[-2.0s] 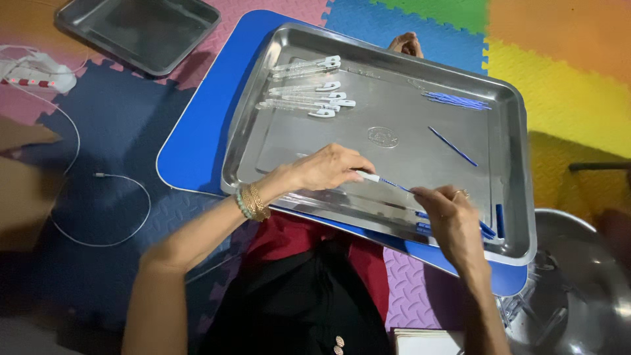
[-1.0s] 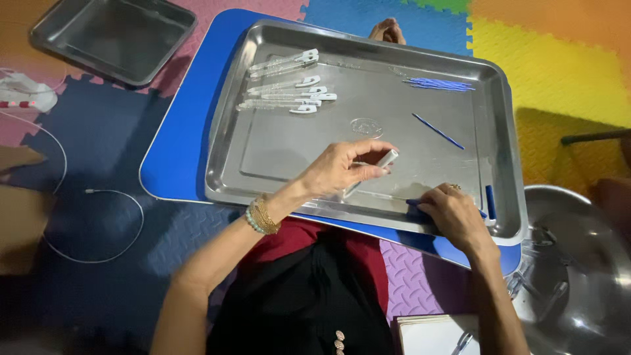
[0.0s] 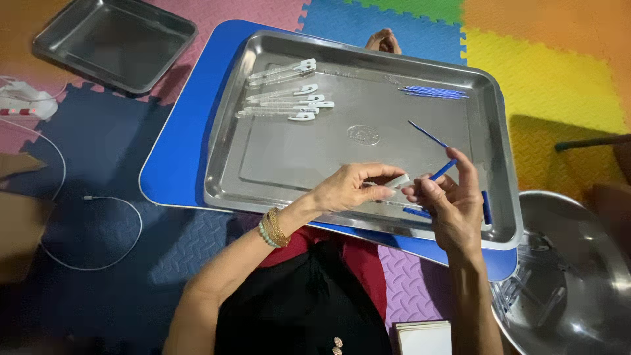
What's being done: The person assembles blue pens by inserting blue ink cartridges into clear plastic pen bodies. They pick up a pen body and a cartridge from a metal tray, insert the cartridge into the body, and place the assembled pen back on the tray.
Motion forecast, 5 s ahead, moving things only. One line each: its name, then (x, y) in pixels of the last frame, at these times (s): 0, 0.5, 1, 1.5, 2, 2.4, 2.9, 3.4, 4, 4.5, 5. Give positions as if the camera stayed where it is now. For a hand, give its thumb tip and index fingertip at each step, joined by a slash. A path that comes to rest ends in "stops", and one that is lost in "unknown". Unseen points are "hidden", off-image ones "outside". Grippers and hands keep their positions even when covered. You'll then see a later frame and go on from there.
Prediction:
blue pen plunger tube: (440, 173) (414, 188) (439, 181) (438, 182) (432, 183) (425, 187) (424, 186) (423, 189) (420, 187) (413, 189) (419, 192)
left hand: (395, 194)/(408, 172) (393, 181)/(400, 157) (395, 192)/(402, 165) (399, 198)/(409, 178) (386, 192)/(398, 176) (384, 195)/(394, 179) (383, 197)/(393, 181) (388, 200)/(396, 183) (385, 200)/(393, 183) (387, 199)/(395, 184) (387, 203)/(397, 187)
right hand: (426, 182)/(452, 149) (409, 190)/(409, 182) (454, 179)/(449, 172) (448, 179)/(449, 173) (441, 178)/(444, 174) (443, 179)/(439, 183) (442, 179)/(439, 181) (436, 181)/(438, 186) (430, 188)/(430, 176) (416, 197)/(418, 184) (428, 189)/(427, 186)

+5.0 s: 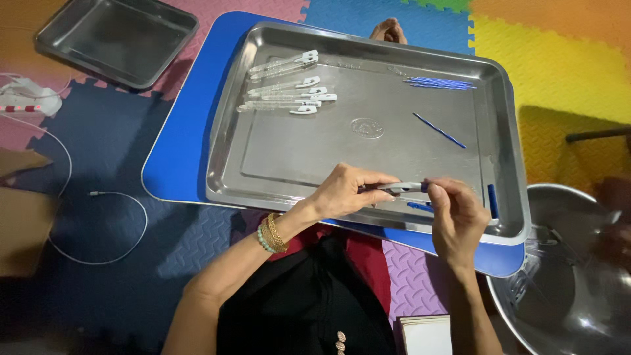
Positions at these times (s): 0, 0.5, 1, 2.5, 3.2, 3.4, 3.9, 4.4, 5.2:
clear pen body with white clip: (388, 187) (391, 192) (389, 196) (387, 196) (392, 194) (389, 195) (387, 196) (389, 196) (381, 199)
blue pen plunger tube: (424, 186) hidden hidden hidden (428, 190) (424, 192) (421, 194) (425, 194) (463, 199)
left hand: (391, 198)/(401, 182) (392, 193)/(400, 185) (389, 211)/(400, 191) (385, 207)/(396, 191) (392, 207)/(404, 188) (388, 208)/(399, 189) (385, 209)/(396, 193) (385, 209)/(397, 193) (381, 212)/(394, 196)
right hand: (434, 184)/(432, 181) (422, 190)/(418, 182) (422, 192)/(424, 191) (428, 193)/(431, 194) (433, 188)/(432, 183) (430, 188)/(427, 190) (426, 193)/(425, 190) (431, 193)/(433, 190) (492, 195)/(483, 198)

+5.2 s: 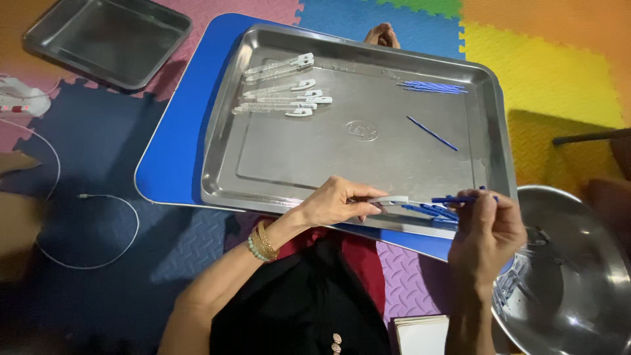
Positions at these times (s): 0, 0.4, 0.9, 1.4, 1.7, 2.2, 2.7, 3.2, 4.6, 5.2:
clear pen body with white clip: (377, 200) (381, 201) (379, 200) (383, 201) (382, 200) (390, 198) (392, 200) (532, 223) hidden hidden
blue pen plunger tube: (457, 199) (438, 200) (433, 201) (427, 203) (426, 202) (423, 197) (420, 202) hidden hidden hidden
thin blue ink cartridge: (432, 133) (432, 133) (432, 133) (432, 133) (432, 133) (432, 133) (432, 133) (432, 133) (429, 156) (402, 176)
left hand: (377, 213)/(389, 197) (382, 215)/(395, 197) (378, 213)/(392, 196) (382, 213)/(396, 196) (382, 213)/(396, 196) (392, 210)/(405, 194) (394, 204)/(401, 193) (386, 209)/(396, 181) (341, 82)/(342, 86) (356, 148)/(362, 141)
right hand: (485, 196)/(476, 198) (461, 192)/(458, 195) (459, 200)/(447, 189) (446, 197)/(439, 196) (445, 197)/(433, 195) (418, 209)/(423, 190) (421, 206)/(414, 188) (557, 223)/(530, 215) (442, 169)/(447, 166) (421, 195)/(418, 188)

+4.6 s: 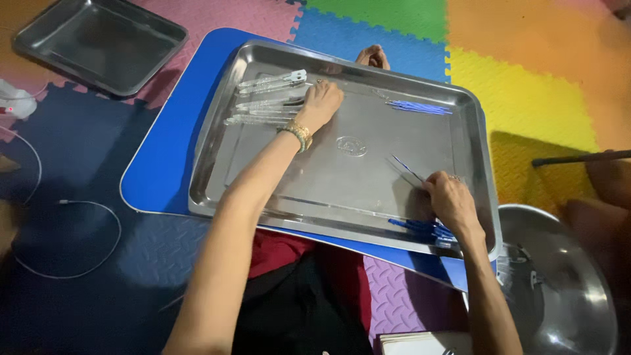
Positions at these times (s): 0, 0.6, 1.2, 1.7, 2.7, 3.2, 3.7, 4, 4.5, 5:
thin blue ink cartridge: (412, 173) (385, 191) (362, 191) (360, 191) (359, 192) (358, 189) (372, 184) (365, 191) (348, 195) (355, 202)
clear pen body with white clip: (262, 121) (262, 121) (262, 121) (262, 121) (262, 121) (262, 121) (262, 121) (261, 133) (298, 168) (313, 188)
left hand: (331, 98)/(331, 102) (343, 162)/(349, 156) (353, 162)/(354, 151) (354, 167)/(356, 157) (354, 167)/(354, 158) (359, 167)/(363, 159) (314, 144)/(320, 128) (286, 152)/(290, 142) (321, 177)/(324, 168) (332, 194)/(334, 185)
right hand: (425, 185)/(430, 183) (404, 210)/(402, 203) (384, 213)/(382, 208) (380, 212)/(377, 207) (375, 214)/(372, 208) (368, 209)/(362, 208) (379, 205)/(374, 205) (376, 212)/(374, 209) (368, 214)/(366, 208) (373, 215)/(368, 208)

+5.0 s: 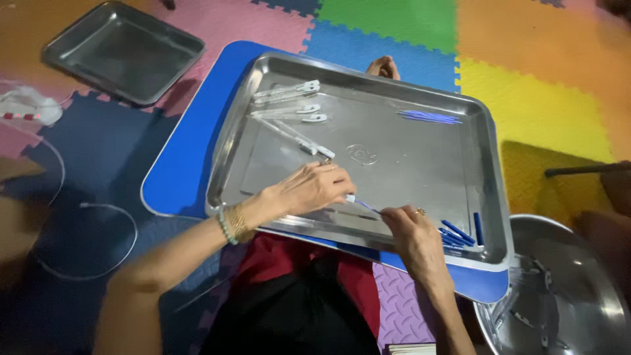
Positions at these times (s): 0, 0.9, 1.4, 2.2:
clear pen body with white clip: (327, 193) (352, 200) (362, 209) (360, 214)
blue pen plunger tube: (457, 232) (458, 226) (406, 224) (415, 217)
left hand: (344, 200)/(347, 191) (364, 208)/(379, 192) (387, 224)/(391, 213) (380, 228)/(392, 209)
right hand: (385, 221)/(381, 214) (458, 233)/(461, 229) (403, 229)/(404, 221) (433, 217)/(422, 215)

